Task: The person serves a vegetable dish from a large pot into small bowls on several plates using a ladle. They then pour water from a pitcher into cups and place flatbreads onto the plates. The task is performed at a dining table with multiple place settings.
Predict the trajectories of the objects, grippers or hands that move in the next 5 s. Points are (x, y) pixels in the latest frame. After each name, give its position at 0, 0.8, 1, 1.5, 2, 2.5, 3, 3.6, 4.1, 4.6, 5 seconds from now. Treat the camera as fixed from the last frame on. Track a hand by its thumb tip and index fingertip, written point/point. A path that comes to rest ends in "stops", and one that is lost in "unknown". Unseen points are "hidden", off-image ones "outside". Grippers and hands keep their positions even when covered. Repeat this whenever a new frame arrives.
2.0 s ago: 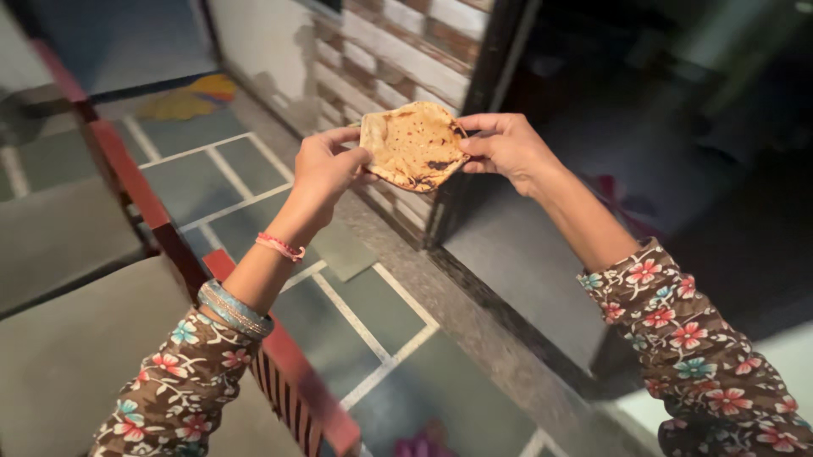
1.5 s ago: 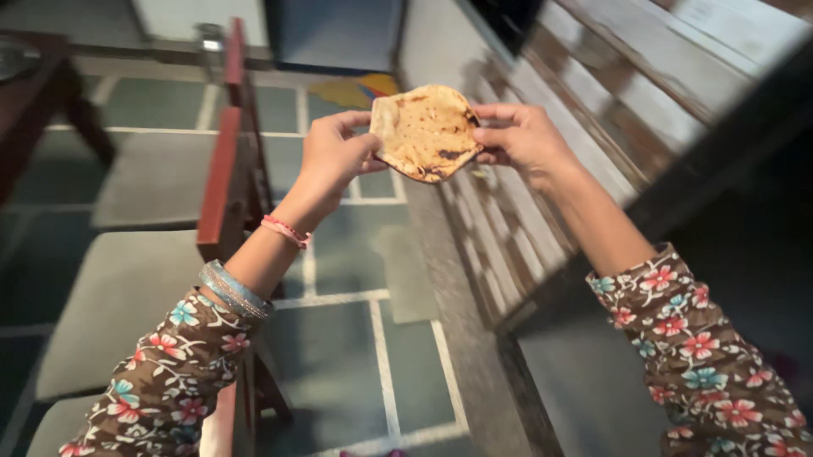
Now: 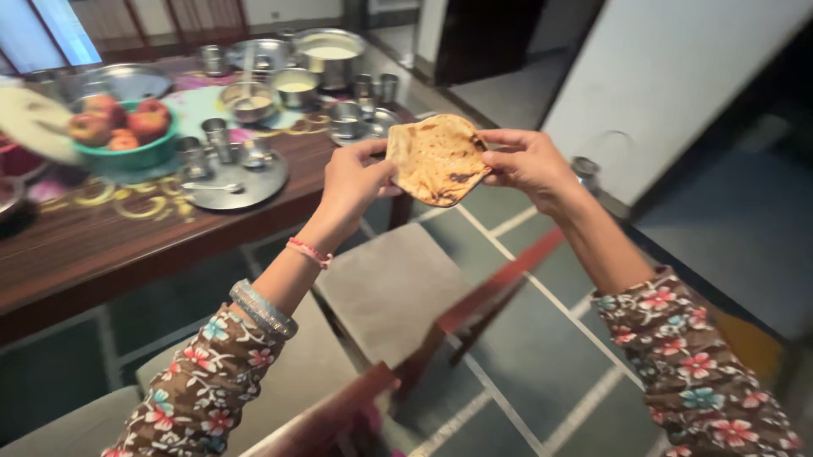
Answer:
lightly browned flatbread: (438, 160) (273, 188) (273, 197) (272, 192) (269, 193) (268, 190) (266, 179) stops
left hand: (390, 169)/(396, 145) (249, 200)/(248, 191) (252, 208)/(250, 201) (253, 204)/(254, 200) (249, 206)/(250, 203) (249, 205)/(246, 206) (233, 130)/(227, 122) outside unknown
right hand: (484, 158)/(475, 139) (299, 176)/(292, 169) (295, 183)/(288, 177) (290, 178)/(285, 173) (296, 184)/(295, 179) (298, 182)/(300, 175) (248, 133)/(246, 129) outside unknown

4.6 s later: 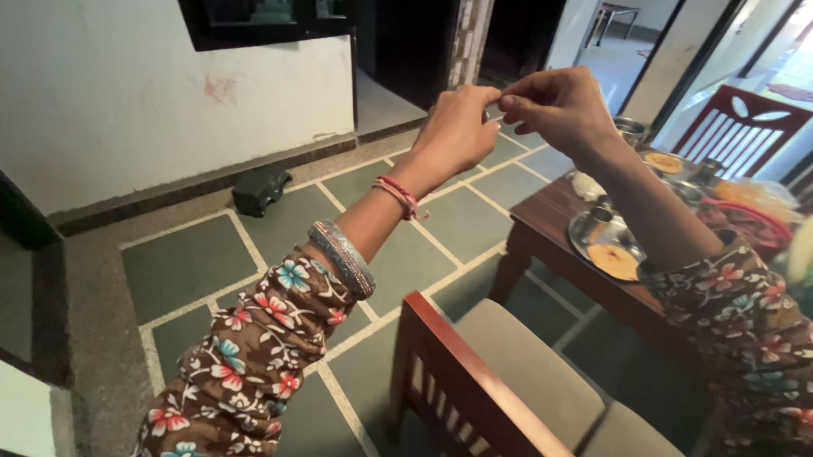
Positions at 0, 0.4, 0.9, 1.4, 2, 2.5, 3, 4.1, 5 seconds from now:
maroon cloth: (743, 228) (743, 228) (743, 228) (743, 228) (743, 228) (743, 228) (743, 228) (738, 235) (731, 218)
left hand: (494, 121)/(501, 101) (438, 69)/(448, 53) (455, 48)/(469, 36) (513, 40)/(529, 33) (631, 55)/(647, 52) (705, 89)/(722, 86) (747, 138)/(758, 142) (744, 209)/(750, 213) (745, 208)/(749, 209)
right hand: (506, 99)/(501, 98) (447, 55)/(446, 53) (464, 35)/(466, 37) (515, 25)/(521, 27) (637, 44)/(642, 49) (718, 83)/(722, 87) (758, 147)/(761, 151) (716, 251)/(723, 251) (779, 214)/(784, 223)

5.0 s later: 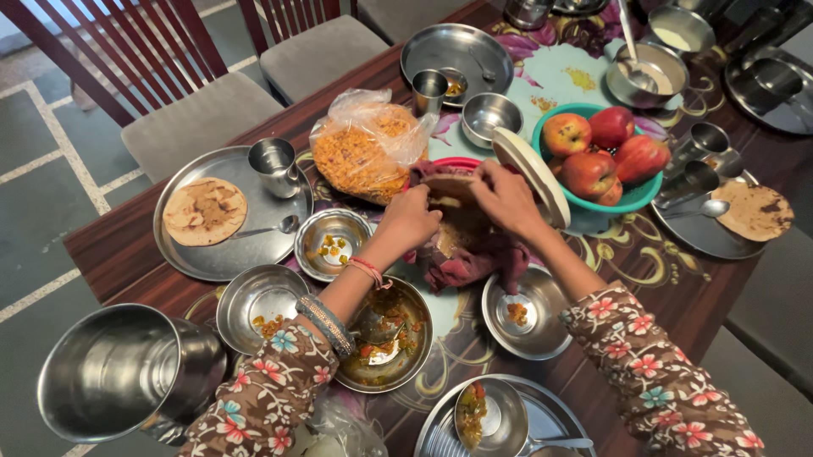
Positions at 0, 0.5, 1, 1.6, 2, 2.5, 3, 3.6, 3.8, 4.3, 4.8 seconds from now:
flatbread with dark charred spots: (453, 190) (490, 166) (584, 224) outside outside hidden hidden outside outside outside outside
left hand: (440, 212)/(429, 197) (446, 202)/(442, 190) (559, 239)/(559, 216) outside unknown
right hand: (475, 182)/(480, 177) (553, 142)/(538, 144) (659, 244)/(653, 209) outside unknown

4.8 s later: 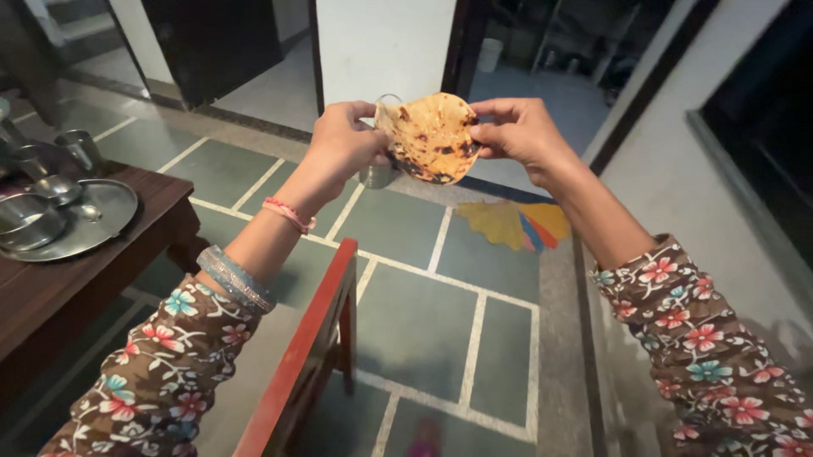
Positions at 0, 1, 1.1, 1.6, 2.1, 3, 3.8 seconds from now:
flatbread with dark charred spots: (429, 137) (232, 79) (205, 92) (143, 167) (137, 199) (127, 223) (135, 122)
left hand: (384, 140)/(384, 117) (207, 81)/(198, 71) (182, 97)/(171, 88) (135, 179)/(113, 178) (135, 214)/(119, 217) (130, 237)/(125, 248) (33, 114)/(3, 111)
right hand: (473, 131)/(467, 115) (251, 58)/(241, 55) (224, 70)/(213, 67) (154, 147)/(142, 148) (136, 178)/(124, 181) (131, 201)/(120, 202) (25, 111)/(2, 116)

